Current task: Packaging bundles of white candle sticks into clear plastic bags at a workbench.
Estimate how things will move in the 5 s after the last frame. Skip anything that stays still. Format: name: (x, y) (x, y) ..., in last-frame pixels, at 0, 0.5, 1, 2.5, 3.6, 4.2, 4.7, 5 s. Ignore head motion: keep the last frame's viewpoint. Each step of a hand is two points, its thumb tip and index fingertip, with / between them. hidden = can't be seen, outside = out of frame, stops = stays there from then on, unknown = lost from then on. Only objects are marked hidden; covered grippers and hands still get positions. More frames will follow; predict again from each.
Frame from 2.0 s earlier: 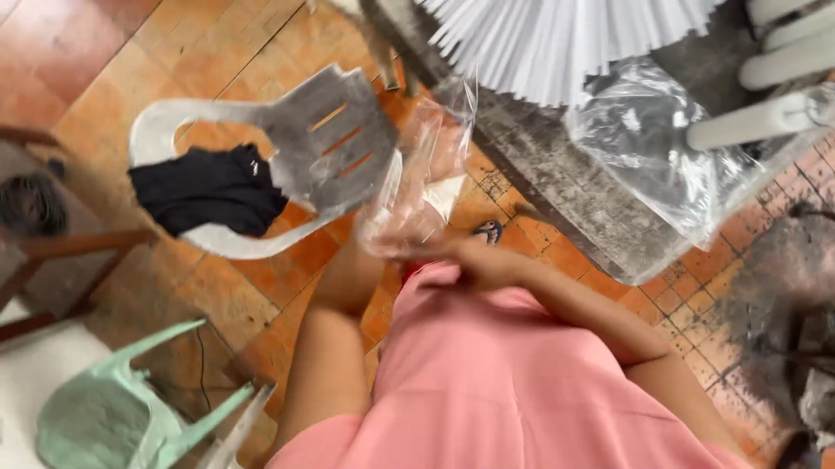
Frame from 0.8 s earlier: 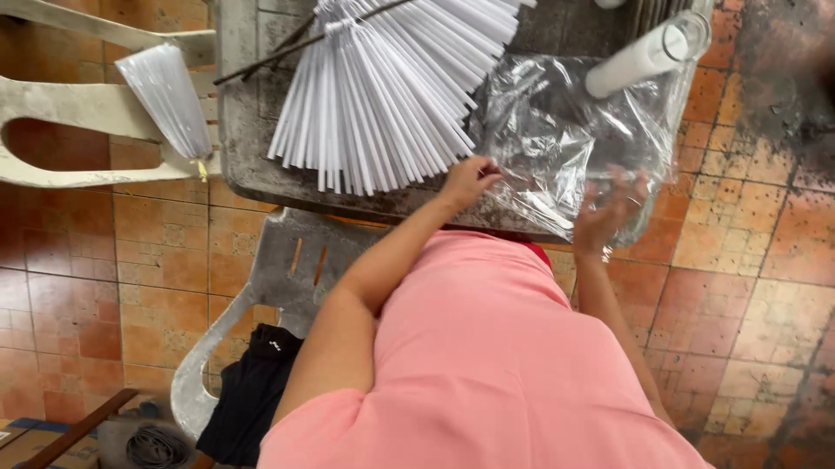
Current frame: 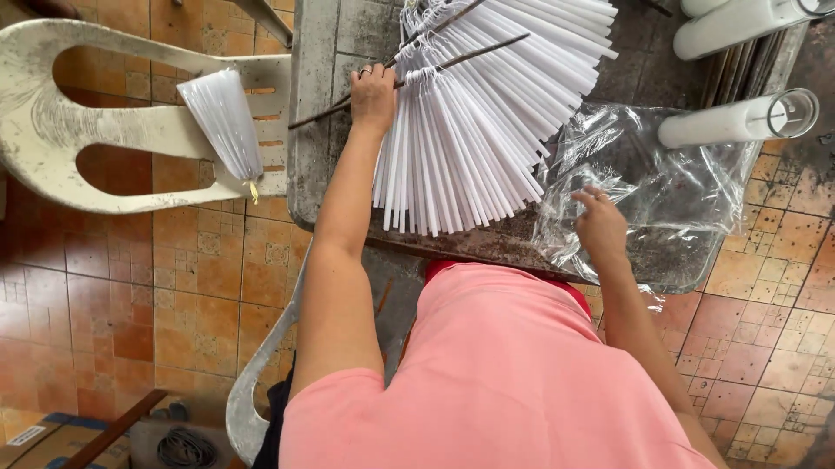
bunch of rods with hanging white candles: (450, 130) (459, 127) (451, 127) (448, 232) (373, 162) (368, 152) (361, 118) (433, 106)
white candle bundle with yellow tie: hidden hidden hidden (571, 157) (534, 21) (535, 20) (518, 78) (603, 95)
white candle bundle with yellow tie: hidden hidden hidden (507, 182) (464, 83) (474, 82) (525, 54) (602, 80)
left hand: (396, 89)/(394, 82) (405, 79)/(386, 55) (397, 76)/(387, 73) (420, 329)/(411, 330) (286, 190)/(287, 190) (293, 166)/(293, 169) (307, 157)/(305, 162) (410, 150)/(406, 142)
right hand: (587, 214)/(573, 196) (562, 222)/(558, 204) (562, 230)/(555, 212) (530, 298)/(486, 233) outside outside outside (793, 38)/(834, 30)

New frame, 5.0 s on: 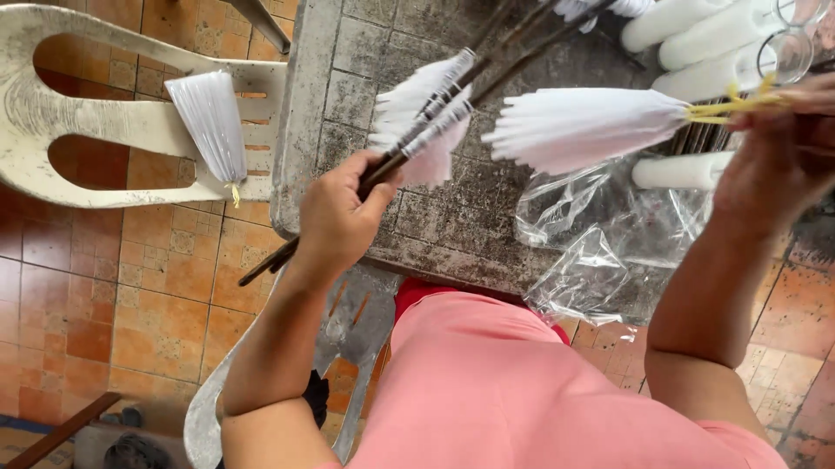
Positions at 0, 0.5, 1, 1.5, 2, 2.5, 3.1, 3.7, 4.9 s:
bunch of rods with hanging white candles: (424, 124) (460, 91) (449, 90) (413, 108) stops
white candle bundle with yellow tie: (587, 133) (579, 200) (501, 201) (400, 238) (327, 176) (443, 215) (440, 234) (547, 297) (614, 155)
white candle bundle with yellow tie: (587, 120) (578, 181) (500, 181) (404, 230) (329, 163) (454, 187) (447, 202) (545, 285) (625, 146)
left hand: (400, 177)/(397, 168) (389, 64)/(388, 69) (362, 62)/(354, 40) (448, 263)/(413, 216) (366, 195)/(395, 193) (578, 245)/(563, 248) (573, 233)/(555, 242) (655, 303)/(627, 331) outside/(796, 204)
right hand: (760, 101)/(795, 99) (745, 245)/(759, 236) (637, 260)/(633, 251) (402, 286)/(400, 286) (558, 243)/(576, 249) (564, 262)/(580, 259) (538, 279)/(550, 273) (498, 325)/(572, 261) (603, 195)/(688, 174)

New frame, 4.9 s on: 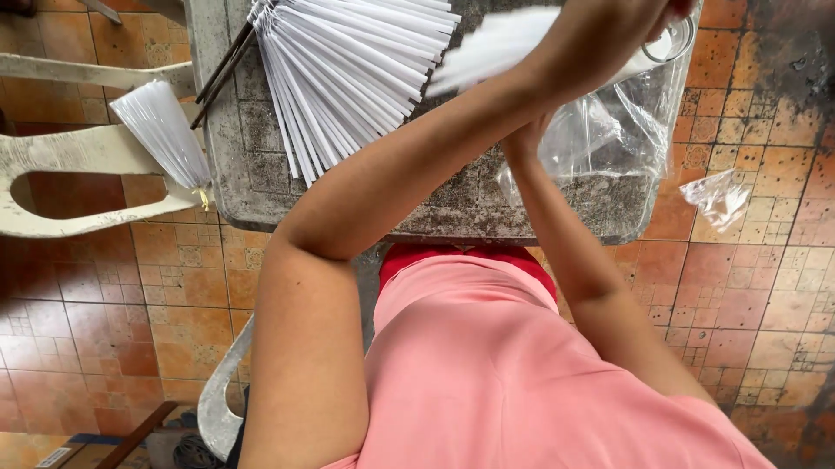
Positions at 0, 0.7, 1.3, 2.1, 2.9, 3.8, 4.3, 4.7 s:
small clear plastic bag: (716, 198) (716, 198) hidden hidden outside outside outside (792, 361)
white candle bundle with yellow tie: (496, 52) (480, 100) (497, 114) stops
white candle bundle with yellow tie: (502, 39) (449, 96) (465, 102) stops
left hand: outside/(629, 38) (461, 220)/(441, 215) (473, 245)/(468, 231) (773, 258)/(766, 249) (786, 133)/(794, 131) outside (697, 294)/(722, 265) (505, 216)/(508, 211)
right hand: (497, 101)/(581, 54) (501, 152)/(513, 94) (534, 203)/(523, 173) (789, 328)/(801, 314) (717, 289)/(723, 291) outside outside/(826, 288) (766, 281)/(739, 244)

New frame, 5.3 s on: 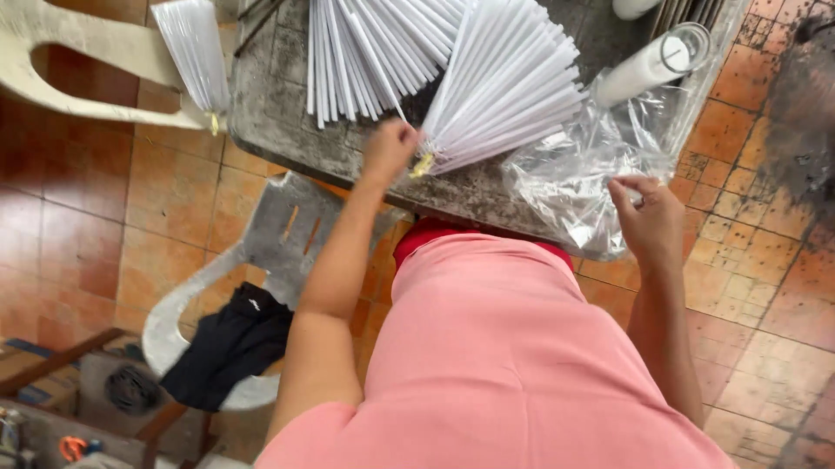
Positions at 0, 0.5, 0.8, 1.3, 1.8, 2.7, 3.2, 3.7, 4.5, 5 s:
small clear plastic bag: (574, 198) (524, 216) (522, 209) (478, 227) (479, 191) (492, 151) (571, 207) (621, 295) (616, 337) (570, 306)
white candle bundle with yellow tie: (509, 98) (509, 98) (508, 90) (513, 82) (512, 94) (515, 51) (489, 155) (567, 201) (548, 205) (530, 193)
white candle bundle with yellow tie: (480, 72) (480, 72) (480, 69) (486, 53) (481, 67) (475, 32) (377, 84) (275, 76) (455, 69) (499, 67)
left hand: (422, 137)/(412, 146) (410, 145)/(391, 142) (435, 141)/(431, 140) (462, 116)/(466, 116) (415, 111)/(392, 111) (461, 85)/(465, 99) outside/(345, 14) outside/(204, 33) unknown
right hand: (613, 184)/(611, 185) (551, 207)/(560, 207) (538, 201)/(556, 201) (466, 193)/(476, 186) (448, 173)/(456, 172) (511, 101)/(507, 87) (600, 130)/(592, 113) (680, 268)/(667, 258) (663, 293)/(655, 279) (612, 263)/(602, 234)

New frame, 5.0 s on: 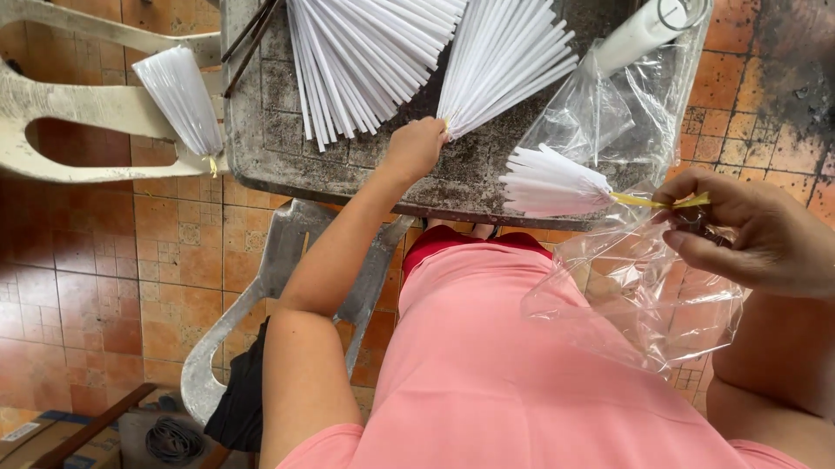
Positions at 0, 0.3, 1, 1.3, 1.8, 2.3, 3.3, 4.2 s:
small clear plastic bag: (637, 293) (602, 299) (568, 346) (624, 258) (561, 153) (571, 166) (579, 160) (673, 155)
white candle bundle with yellow tie: (555, 182) (534, 183) (402, 116) (378, 96) (430, 175) (440, 207) (568, 159) (640, 152)
left hand: (444, 135)/(441, 141) (488, 220)/(510, 251) (371, 112)/(436, 54) (375, 60)/(451, 49) (429, 133)/(478, 165) (449, 181)/(461, 204) (551, 113)/(522, 126) (653, 189)/(697, 108)
right hand: (674, 242)/(657, 213) (632, 247)/(611, 219) (549, 311)/(524, 290) (631, 232)/(627, 188) (515, 156)/(502, 119) (476, 155)/(459, 121) (554, 142)/(534, 114) (815, 120)/outside

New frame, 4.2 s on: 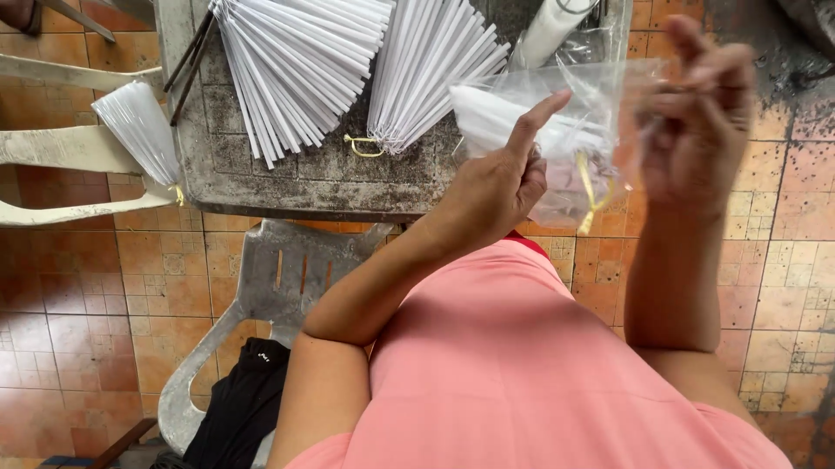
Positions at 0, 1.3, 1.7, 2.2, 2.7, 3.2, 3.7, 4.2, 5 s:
small clear plastic bag: (561, 137) (494, 140) (494, 140) (494, 140) (494, 140) (494, 140) (494, 140) (486, 127) (507, 137)
white candle bundle with yellow tie: (535, 137) (508, 135) stops
white candle bundle with yellow tie: (428, 72) (422, 28) (385, 87) (315, 101) (358, 139) (366, 156) (364, 181) (421, 230) (416, 221)
left hand: (536, 172)/(551, 90) (351, 71)/(353, 55) (300, 85)/(380, 48) (240, 99)/(312, 46) (305, 109)/(367, 99) (299, 133)/(356, 120) (323, 142)/(381, 147) (404, 203)/(424, 210) (415, 191)/(430, 198)
right hand: (663, 89)/(704, 90) outside (359, 149)/(341, 144) (381, 246)/(364, 244) (395, 144)/(404, 176) (363, 168)/(376, 182) (452, 176)/(452, 171) (439, 179)/(425, 130) (439, 147)/(423, 143)

